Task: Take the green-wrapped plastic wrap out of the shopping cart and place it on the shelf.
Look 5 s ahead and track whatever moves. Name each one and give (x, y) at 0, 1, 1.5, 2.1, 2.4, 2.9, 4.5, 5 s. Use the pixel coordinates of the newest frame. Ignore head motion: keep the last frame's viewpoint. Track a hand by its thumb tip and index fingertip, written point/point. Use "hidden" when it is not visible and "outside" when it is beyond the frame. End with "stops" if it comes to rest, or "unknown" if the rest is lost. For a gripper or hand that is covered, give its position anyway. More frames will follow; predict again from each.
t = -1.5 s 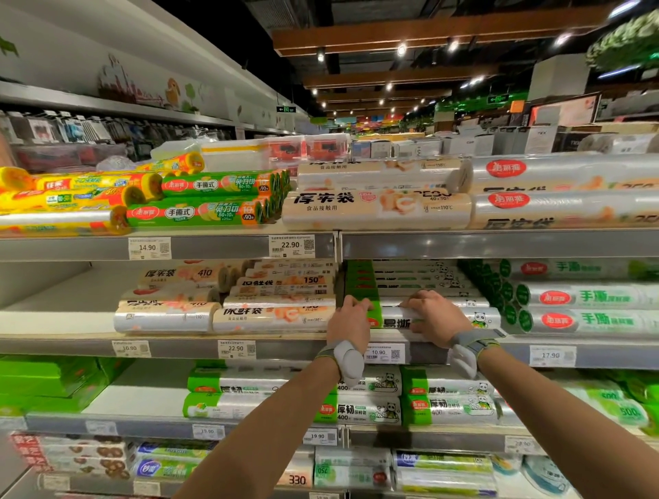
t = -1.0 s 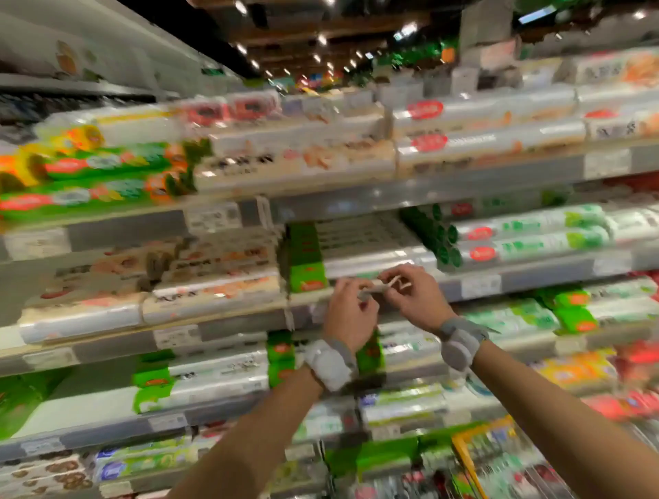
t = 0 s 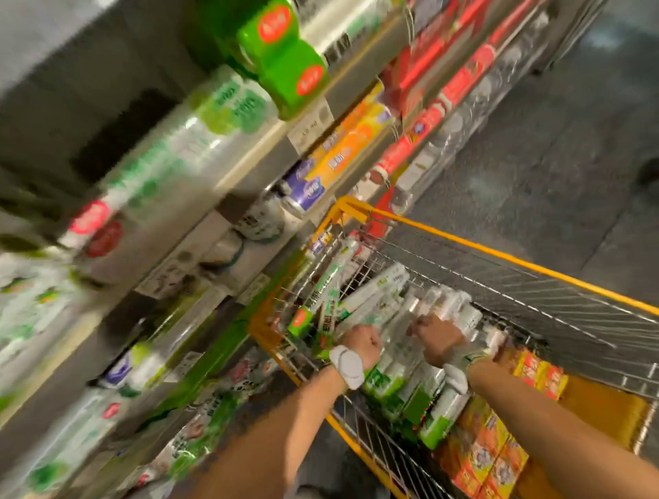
green-ended plastic wrap roll: hidden (391, 302) (383, 303) (395, 309) (364, 286) (87, 452) hidden hidden
green-ended plastic wrap roll: hidden hidden hidden (416, 336) (423, 338) (240, 487) hidden outside
left hand: (376, 344)/(377, 350) (382, 329)/(374, 313) (375, 334)/(368, 325) (387, 345)/(374, 329) (373, 342)/(352, 309) outside/(117, 453) unknown
right hand: (426, 339)/(409, 326) (445, 324)/(434, 297) (424, 335)/(409, 319) (431, 325)/(443, 330) (433, 313)/(454, 326) (217, 459)/(298, 423) unknown

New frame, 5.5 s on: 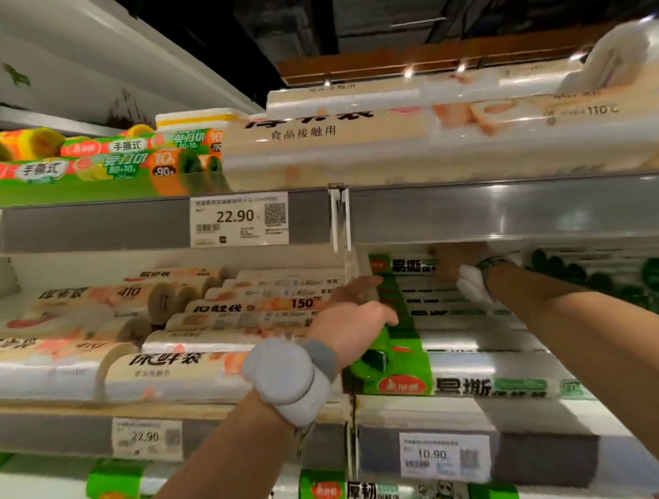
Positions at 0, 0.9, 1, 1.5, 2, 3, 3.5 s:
green-ended plastic wrap roll: (368, 319) (364, 303) (363, 303) (365, 304) (380, 307) (440, 269) (446, 271)
green-ended plastic wrap roll: (422, 265) (419, 266) (419, 266) (418, 266) (378, 267) hidden hidden
left hand: (395, 310)/(386, 289) (403, 317)/(383, 309) (401, 318)/(385, 303) (398, 320)/(381, 306) (408, 339)/(378, 324) (390, 262)/(363, 252) (371, 258)/(361, 250)
right hand: (433, 274)/(433, 259) (431, 263)/(424, 249) (430, 262)/(424, 249) (439, 263)/(426, 241) (417, 297)/(388, 259) (457, 270)/(458, 255) (478, 272)/(497, 244)

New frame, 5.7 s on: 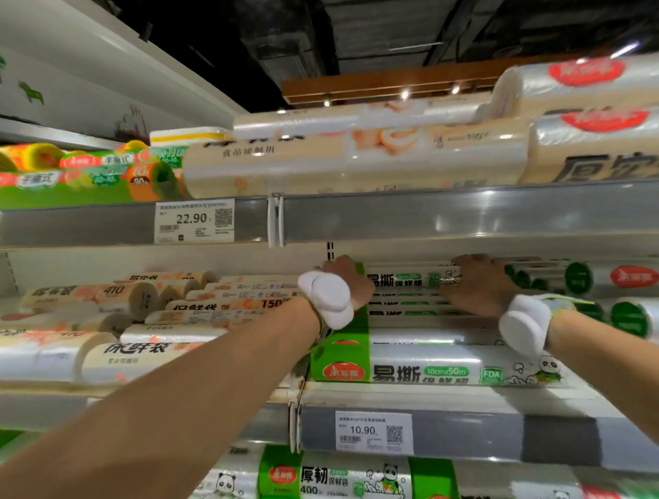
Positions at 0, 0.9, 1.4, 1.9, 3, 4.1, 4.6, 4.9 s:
left hand: (364, 276)/(355, 279) outside outside outside outside outside outside outside
right hand: (434, 285)/(450, 259) outside outside outside outside outside outside outside

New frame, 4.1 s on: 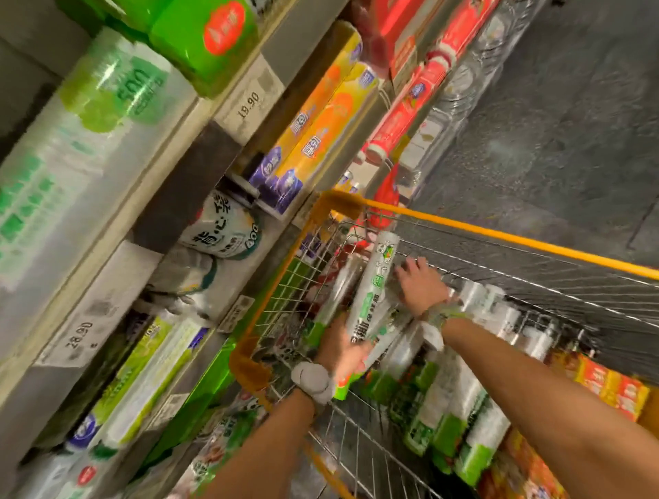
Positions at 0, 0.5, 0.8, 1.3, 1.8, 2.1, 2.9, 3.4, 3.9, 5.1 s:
green-ended plastic wrap roll: (367, 303) (337, 293) (302, 317) outside (352, 384) (364, 339) (404, 357) (308, 440) hidden hidden
green-ended plastic wrap roll: (391, 327) (358, 307) (363, 318) outside (394, 397) (400, 362) (400, 362) hidden hidden hidden
green-ended plastic wrap roll: hidden hidden hidden hidden hidden (469, 369) (477, 383) (441, 444) outside hidden
left hand: (370, 343)/(355, 316) (338, 342)/(327, 325) (309, 383)/(295, 363) outside (355, 465)/(345, 441) (375, 397)/(353, 378) (407, 417)/(390, 383) outside unknown
right hand: (399, 283)/(395, 268) (430, 218)/(414, 215) (385, 270)/(403, 285) (382, 438)/(420, 439) (394, 357)/(419, 321) (475, 350)/(494, 331) (485, 313)/(510, 339) (529, 349)/(528, 351) unknown

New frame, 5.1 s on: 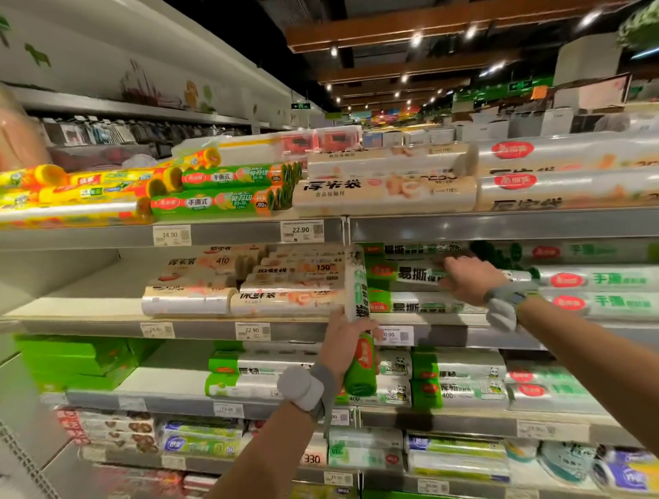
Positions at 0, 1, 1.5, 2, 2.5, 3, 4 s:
green-ended plastic wrap roll: (358, 312) (363, 284) (363, 285) (363, 284) (361, 284) (361, 311) (414, 270)
green-ended plastic wrap roll: (432, 274) (415, 252) stops
left hand: (378, 330)/(363, 316) (379, 292)/(376, 273) (381, 294)/(379, 274) (380, 292)/(377, 272) (380, 293)/(366, 262) (370, 327)/(369, 312) (359, 273)/(347, 261)
right hand: (439, 278)/(445, 269) (419, 258)/(414, 247) (413, 255)/(410, 243) (411, 255)/(408, 245) (413, 257)/(409, 240) (392, 302)/(377, 276) (424, 273)/(429, 258)

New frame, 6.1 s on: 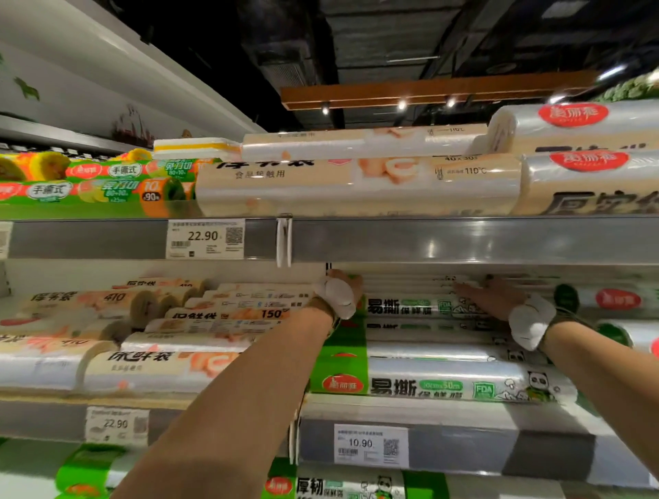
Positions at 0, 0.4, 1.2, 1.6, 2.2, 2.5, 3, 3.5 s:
right hand: (452, 284)/(471, 281) (452, 278)/(470, 287) (450, 276)/(472, 281) (441, 327)/(461, 315) outside unknown

